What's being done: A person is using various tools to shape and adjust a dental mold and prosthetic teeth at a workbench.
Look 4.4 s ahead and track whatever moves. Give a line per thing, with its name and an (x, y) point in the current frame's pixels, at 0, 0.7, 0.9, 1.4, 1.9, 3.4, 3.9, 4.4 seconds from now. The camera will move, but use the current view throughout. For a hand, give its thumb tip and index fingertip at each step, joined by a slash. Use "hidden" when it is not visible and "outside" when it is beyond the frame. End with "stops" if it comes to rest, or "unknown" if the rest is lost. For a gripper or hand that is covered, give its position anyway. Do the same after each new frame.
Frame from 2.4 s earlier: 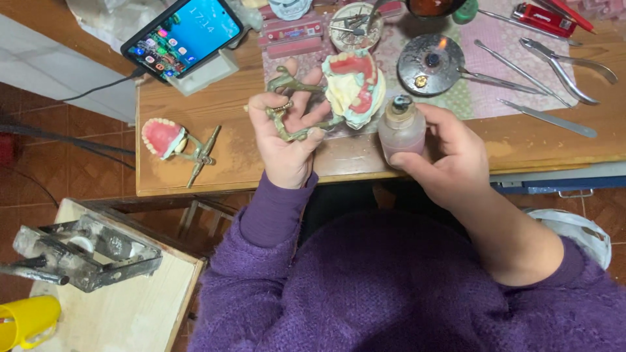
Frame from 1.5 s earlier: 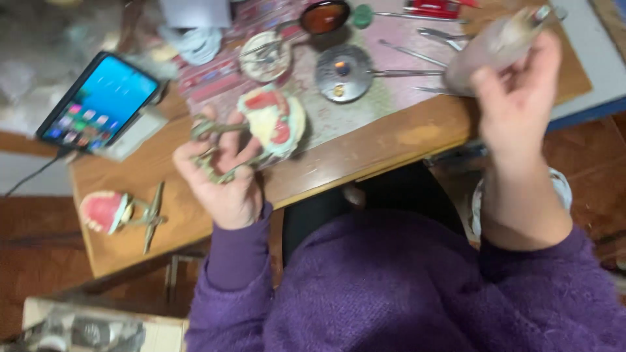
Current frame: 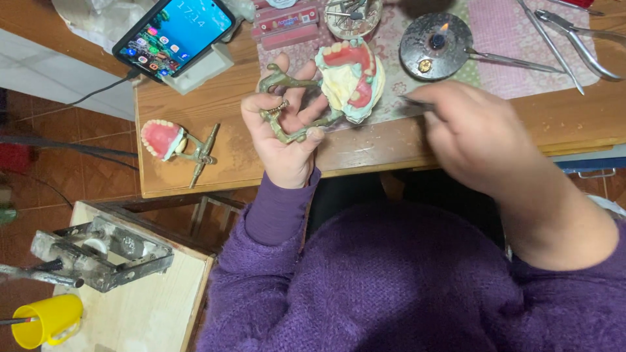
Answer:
lower denture cast on brass articulator frame: (335, 86) (332, 87) (331, 86) (331, 85) (333, 84) (338, 90) (340, 96) (341, 98)
flat steel scalpel: (417, 103) (381, 88) (380, 89) (377, 95) (384, 93) hidden hidden hidden
left hand: (325, 133)/(277, 102) (327, 136)/(277, 106) (327, 140)/(276, 108) (332, 142)/(278, 111) (336, 145)/(281, 115) (332, 144)/(282, 115) (302, 118)/(284, 88) (300, 106)/(288, 79)
right hand: (431, 112)/(421, 95) (374, 100)/(408, 99) (374, 100)/(410, 106) (373, 101)/(406, 113) (374, 101)/(408, 109) (412, 109)/(447, 139) unknown

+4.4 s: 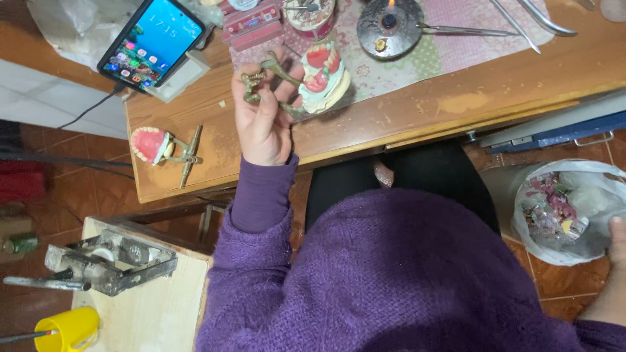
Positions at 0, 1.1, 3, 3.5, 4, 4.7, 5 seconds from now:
lower denture cast on brass articulator frame: (308, 80) (325, 89) (267, 161) stops
flat steel scalpel: hidden (479, 60) hidden hidden hidden (432, 120) (432, 120)
red and black wire cutters: hidden hidden hidden hidden hidden (274, 167) (302, 170)
long curved steel wire: hidden hidden (286, 213) (263, 224) (220, 236) (166, 195) (213, 192)
left hand: (270, 92)/(256, 68) (304, 117)/(269, 60) (286, 277)/(287, 264) (265, 238)/(262, 247) (206, 253)/(205, 253) (168, 272)/(165, 268) (198, 256)/(202, 250)
right hand: (617, 216)/(619, 212) (502, 64)/(493, 56) unknown

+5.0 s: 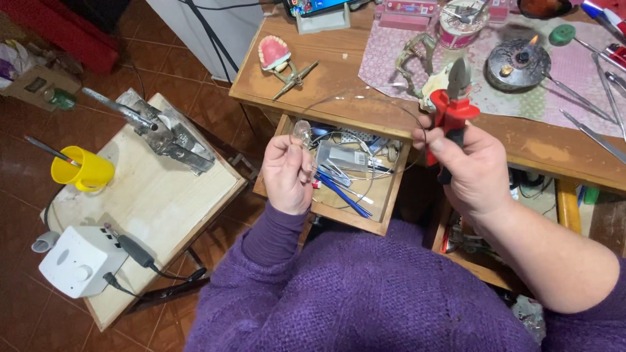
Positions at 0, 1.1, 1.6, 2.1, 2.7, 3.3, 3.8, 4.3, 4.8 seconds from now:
red and black wire cutters: (453, 110) (436, 140) (465, 128) (393, 172) (390, 168) (385, 177) (384, 170) (417, 139) (437, 130)
long curved steel wire: (357, 94) (401, 161) (333, 118) (332, 103) (331, 105) (333, 93) (328, 96) hidden hidden
short piece of wire: hidden hidden hidden hidden hidden hidden hidden (334, 103) (362, 82)
left hand: (293, 142)/(296, 141) (368, 150)/(370, 151) (323, 141)/(332, 135) (350, 172)/(365, 144) (350, 169)/(367, 145) (362, 171)/(359, 173) (361, 167)/(361, 171) (334, 100)/(333, 96) (348, 88)/(350, 84)
right hand: (432, 135)/(430, 133) (443, 169)/(442, 153) (438, 170)/(445, 143) (421, 200)/(391, 182) (415, 193)/(393, 187) (400, 183)/(390, 162) (403, 172)/(391, 155) (442, 148)/(427, 127) (456, 145)/(445, 115)

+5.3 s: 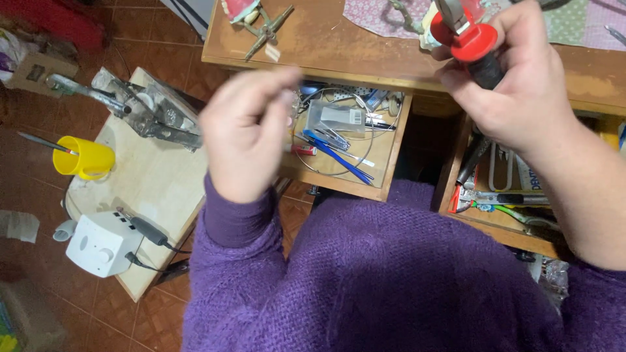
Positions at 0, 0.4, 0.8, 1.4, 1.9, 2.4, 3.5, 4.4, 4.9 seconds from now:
red and black wire cutters: (468, 39) (423, 93) (467, 78) (480, 47) (389, 138) (384, 135) (377, 155) (501, 57) (528, 60)
long curved steel wire: hidden (376, 119) (398, 105) (254, 96) (316, 57) (314, 59) (305, 52) (252, 74) (236, 86)
left hand: (283, 95)/(293, 73) (348, 150)/(348, 141) (340, 136)/(344, 107) (255, 109)/(260, 104) (329, 152)/(339, 118) (332, 154)/(347, 118) (343, 157)/(341, 161) (338, 56)/(338, 45) (306, 54)/(316, 16)
right hand: (450, 77)/(476, 44) (411, 138)/(408, 104) (428, 119)/(432, 99) (447, 116)/(456, 97) (430, 167)/(385, 143) (421, 164)/(390, 158) (399, 156)/(382, 134) (476, 77)/(485, 35) (485, 75)/(496, 46)

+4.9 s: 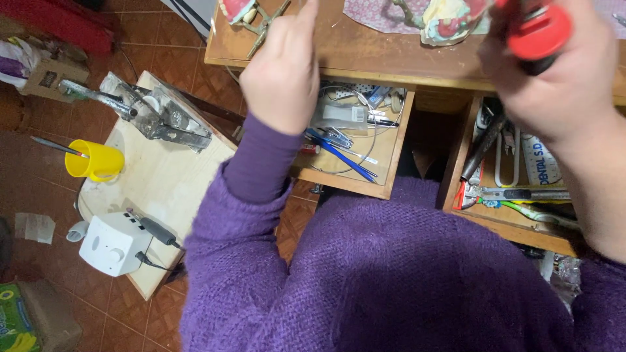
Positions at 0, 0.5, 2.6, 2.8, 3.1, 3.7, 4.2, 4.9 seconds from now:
steel bending pliers: hidden hidden hidden hidden hidden outside (577, 124) (486, 93)
red and black wire cutters: (535, 31) outside hidden hidden hidden hidden hidden hidden
long curved steel wire: (233, 76) (358, 118) hidden hidden hidden hidden hidden hidden
left hand: (302, 38)/outside (354, 184)/(358, 173) (350, 65)/(352, 59) (358, 50)/(363, 32) (355, 50)/(366, 45) (379, 83)/(374, 54) (394, 98)/(399, 102) (446, 108)/(443, 120)
right hand: (489, 51)/(499, 18) outside unknown

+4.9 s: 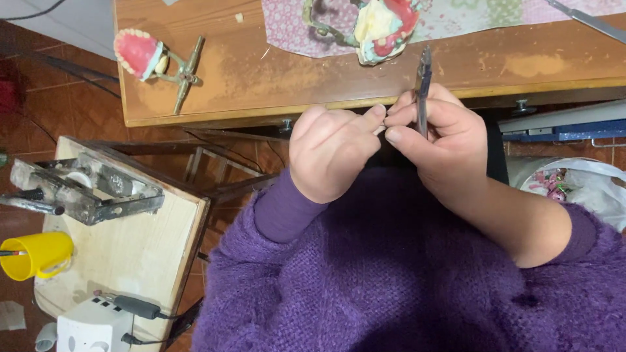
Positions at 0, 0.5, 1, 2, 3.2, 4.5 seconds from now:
steel bending pliers: (423, 93) (441, 108) (433, 115) (394, 141) (400, 155) (397, 153)
short piece of wire: (382, 124) (391, 136) (383, 128) (372, 133) (388, 153) (383, 149)
left hand: (385, 132)/(386, 139) (391, 152)/(381, 124) (378, 141)/(366, 138) (366, 146)/(351, 144) (385, 162)/(384, 158) (377, 158)/(376, 152)
right hand: (387, 134)/(394, 126) (402, 134)/(406, 130) (393, 137)/(398, 134) (395, 154)/(373, 140) (377, 151)/(386, 168) (377, 152)/(380, 160)

